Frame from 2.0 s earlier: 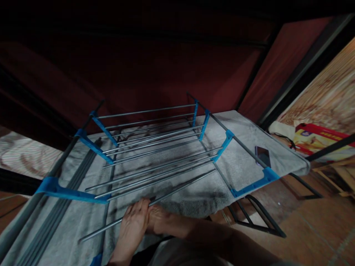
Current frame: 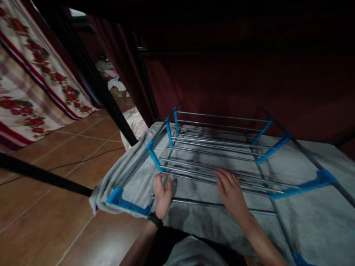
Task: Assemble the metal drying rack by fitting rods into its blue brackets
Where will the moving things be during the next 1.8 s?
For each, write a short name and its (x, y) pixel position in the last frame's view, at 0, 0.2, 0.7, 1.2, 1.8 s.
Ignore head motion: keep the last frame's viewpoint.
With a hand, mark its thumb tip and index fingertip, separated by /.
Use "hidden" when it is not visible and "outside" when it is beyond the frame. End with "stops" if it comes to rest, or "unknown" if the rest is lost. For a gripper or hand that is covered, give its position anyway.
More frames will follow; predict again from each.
left hand: (169, 180)/(167, 176) (161, 167)/(155, 161) (158, 158)/(159, 162) stops
right hand: (219, 181)/(213, 172) (206, 174)/(204, 167) (205, 174)/(202, 170) (205, 172)/(202, 167) (204, 171)/(201, 167)

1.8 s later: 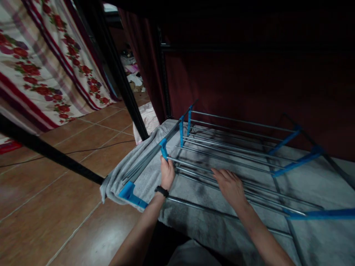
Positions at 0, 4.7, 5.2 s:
metal drying rack with blue brackets: (227, 157) (220, 151) (219, 151)
silver metal rod: (227, 182) (241, 180) (240, 180)
left hand: (167, 159)/(167, 159) (189, 165)/(199, 158) (189, 166)/(199, 160)
right hand: (213, 175)/(210, 170) (334, 208)/(315, 203) (334, 209)/(313, 202)

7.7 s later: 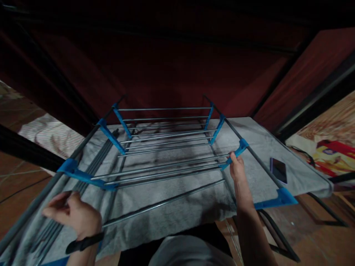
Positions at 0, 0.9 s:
left hand: (81, 191)/(71, 189) (92, 171)/(84, 172)

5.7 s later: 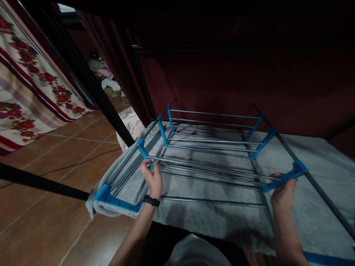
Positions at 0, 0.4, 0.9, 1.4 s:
silver metal rod: (205, 201) (205, 201) (200, 195) (219, 182)
left hand: (155, 164)/(152, 160) (157, 171)/(153, 164) (183, 196)/(194, 195) (184, 192)/(191, 181)
right hand: (297, 181)/(278, 177) (296, 182)/(280, 174) (286, 195)/(289, 190) (296, 185)/(298, 178)

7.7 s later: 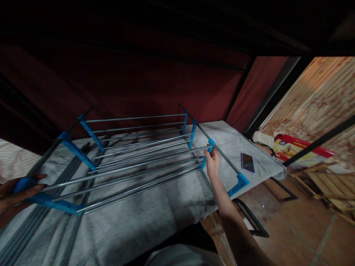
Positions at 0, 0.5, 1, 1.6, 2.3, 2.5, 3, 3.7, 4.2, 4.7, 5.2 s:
silver metal rod: (141, 174) (141, 174) (141, 174) (144, 172) (146, 170) (146, 170) (147, 170) (141, 173) hidden hidden hidden
right hand: (207, 150)/(207, 145) (207, 164)/(209, 156) (205, 173)/(208, 168) (205, 159)/(205, 155) (205, 158)/(204, 156) (205, 158)/(204, 157) (204, 158)/(204, 157) (205, 158)/(204, 158) (187, 185)/(185, 176) (163, 182)/(161, 179) (163, 182)/(162, 179)

